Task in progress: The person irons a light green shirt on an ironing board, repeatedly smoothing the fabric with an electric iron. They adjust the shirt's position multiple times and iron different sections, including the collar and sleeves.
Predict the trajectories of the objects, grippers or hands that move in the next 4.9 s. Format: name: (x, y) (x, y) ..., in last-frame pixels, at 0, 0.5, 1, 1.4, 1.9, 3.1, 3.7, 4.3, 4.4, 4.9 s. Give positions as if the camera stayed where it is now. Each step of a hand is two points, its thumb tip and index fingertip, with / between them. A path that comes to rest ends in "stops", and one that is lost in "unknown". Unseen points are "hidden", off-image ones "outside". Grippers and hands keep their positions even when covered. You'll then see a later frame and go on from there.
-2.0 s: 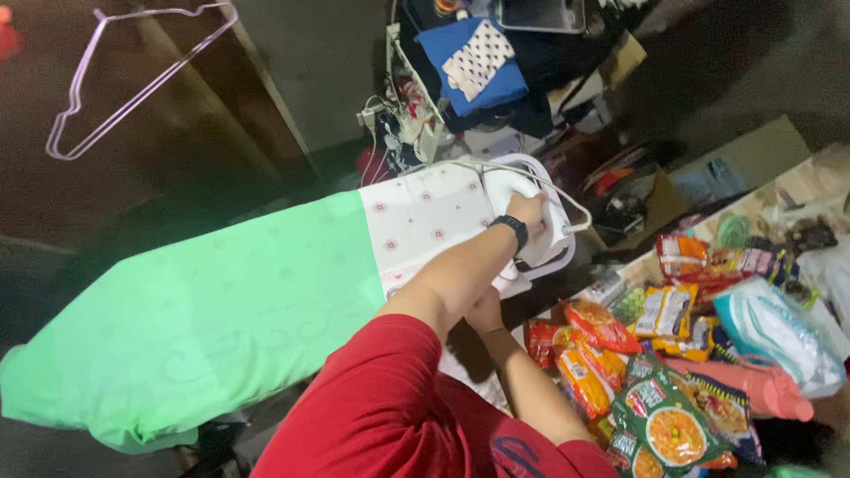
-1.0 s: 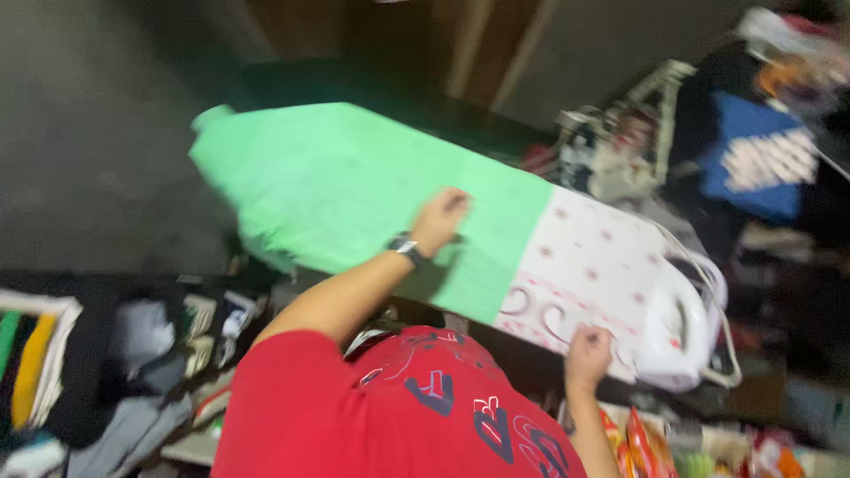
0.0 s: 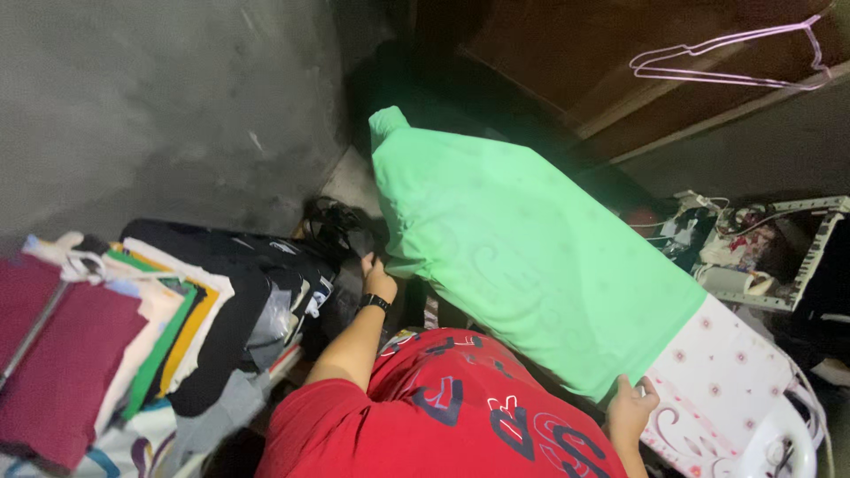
light green shirt: (529, 252) (526, 258) (532, 260) (546, 265) (616, 169) (503, 279) (501, 241) (494, 239) (499, 240) (493, 232)
left hand: (388, 268)/(380, 246) (346, 252)/(338, 242) (326, 206)/(312, 200) (280, 94)/(276, 84) outside (266, 300)/(262, 284) (334, 272)/(324, 257) (358, 123)/(354, 136) (358, 122)/(357, 129) (326, 114)/(328, 119)
right hand: (623, 369)/(649, 374) (630, 387)/(622, 392) (626, 379)/(606, 368) (665, 361)/(656, 334) outside (525, 384)/(532, 377) (600, 331)/(602, 322) (602, 325)/(614, 341) (609, 330)/(615, 344) (625, 389)/(616, 399)

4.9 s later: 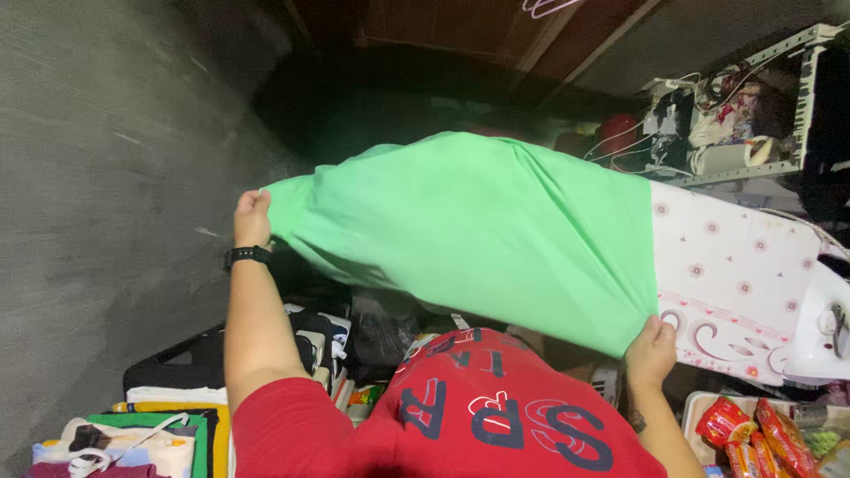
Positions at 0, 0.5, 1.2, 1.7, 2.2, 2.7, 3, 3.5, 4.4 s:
light green shirt: (471, 232) (480, 238) (490, 241) (486, 238) (485, 239) (483, 226) (490, 223) (508, 226) (471, 220)
left hand: (263, 186)/(267, 190) (279, 195)/(282, 196) (262, 175)/(265, 178) (269, 189)/(268, 194) (265, 193)/(258, 193) (404, 261)/(377, 243) (466, 270)/(437, 249) (511, 270)/(485, 243) (538, 288)/(517, 255)
right hand: (653, 315)/(648, 326) (653, 183)/(658, 197) (660, 281)/(658, 293) (663, 314)/(664, 331) (670, 183)/(673, 200) (662, 197)/(665, 209) (628, 318)/(630, 303) (641, 329)/(650, 314) (796, 274)/(834, 261)

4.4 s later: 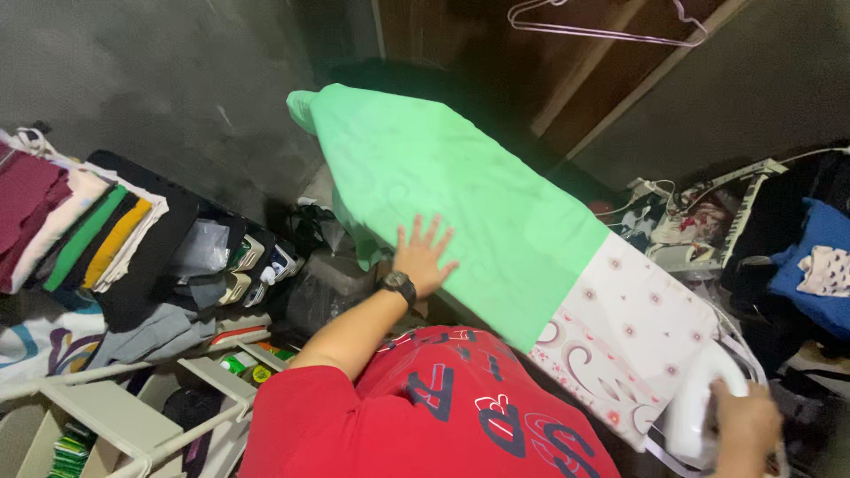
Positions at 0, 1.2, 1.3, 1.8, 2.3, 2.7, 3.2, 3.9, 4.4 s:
white electric iron: (704, 405) (399, 208) (386, 202) (369, 151) (398, 123) (385, 100) (356, 142) (357, 109) (405, 136)
left hand: (456, 262)/(451, 226) (359, 222)/(368, 223) (356, 217)/(366, 222) (342, 191)/(349, 200) (323, 149)/(325, 140) (323, 125)/(330, 114) (331, 110)/(336, 89) stops
right hand: (714, 371)/(757, 375) (408, 236)/(409, 211) (391, 233)/(397, 212) (379, 176)/(395, 165) (423, 133)/(431, 121) (405, 114)/(425, 103) (376, 182)/(389, 167) (374, 142)/(388, 130) (417, 179)/(434, 173)

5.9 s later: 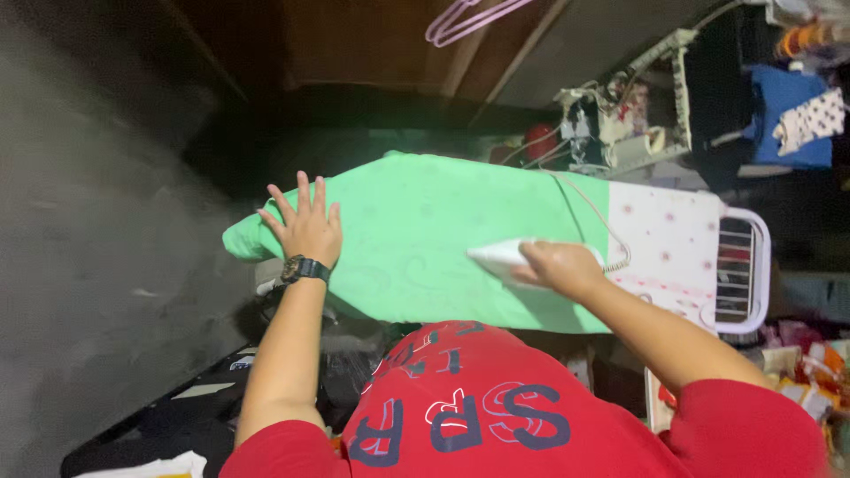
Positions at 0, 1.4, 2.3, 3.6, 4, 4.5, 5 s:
white electric iron: (534, 263) (461, 223) (460, 177) (611, 189) (584, 281) (618, 234) (583, 268)
right hand: (518, 271)/(534, 258) (443, 225)/(457, 210) (438, 165)/(457, 148) (604, 166)/(636, 164) (580, 262)/(606, 261) (613, 212)/(641, 213) (573, 246)/(601, 240)

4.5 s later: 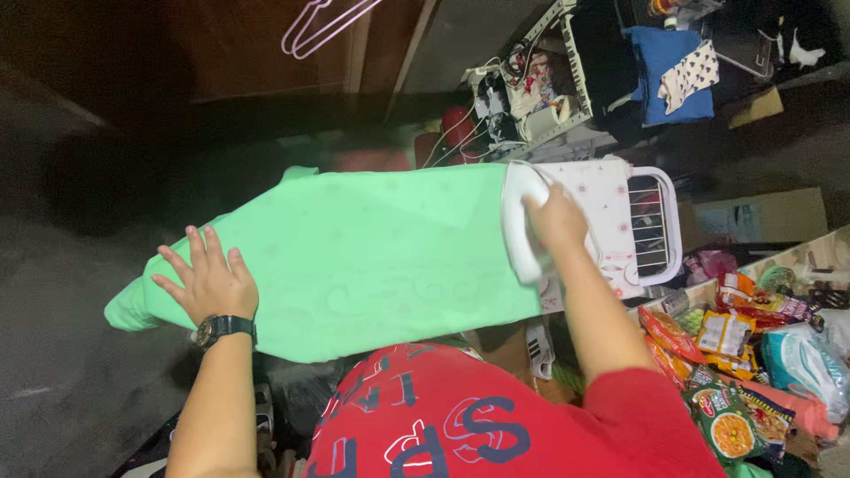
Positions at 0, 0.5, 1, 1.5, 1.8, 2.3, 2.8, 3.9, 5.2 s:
white electric iron: (534, 222) (500, 268) (464, 207) (428, 280) (420, 225) (501, 284) (555, 194) (686, 239) (643, 240)
left hand: (233, 252)/(203, 227) (232, 257)/(200, 233) (233, 260)/(203, 236) (230, 257)/(199, 234) (231, 255)/(200, 231) (239, 258)/(204, 234) (399, 288)/(371, 262) (487, 281)/(470, 251) (299, 313)/(257, 304)
right hand: (524, 201)/(551, 197) (490, 244)/(517, 232) (452, 182)/(480, 171) (422, 259)/(441, 242) (404, 197)/(428, 182) (466, 276)/(480, 257) (509, 176)/(522, 157) (653, 220)/(670, 210) (542, 230)/(554, 209)

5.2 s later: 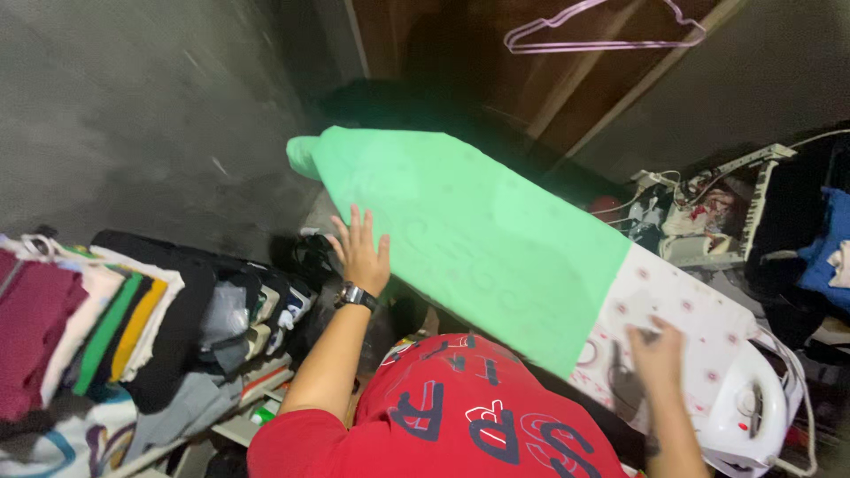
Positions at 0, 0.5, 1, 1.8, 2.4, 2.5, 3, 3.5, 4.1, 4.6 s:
light green shirt: (467, 239) (467, 243) (468, 250) (466, 252) (455, 239) (451, 240) (453, 235) (404, 219) (407, 226) (439, 234)
left hand: (386, 237)/(366, 211) (300, 161)/(286, 157) (314, 155)/(319, 157) (324, 139)/(323, 120) (305, 140)/(303, 121) (302, 141)/(301, 123) (321, 125)/(305, 106) (232, 138)/(222, 134) (251, 165)/(241, 161) (369, 124)/(386, 123)
right hand: (630, 327)/(658, 317) (591, 304)/(611, 313) (607, 284)/(599, 289) (633, 233)/(615, 232) (607, 246)/(590, 251) (593, 256)/(580, 260) (582, 229)/(576, 234) (535, 244)/(529, 251) (535, 287)/(541, 295) (529, 290)/(528, 305)

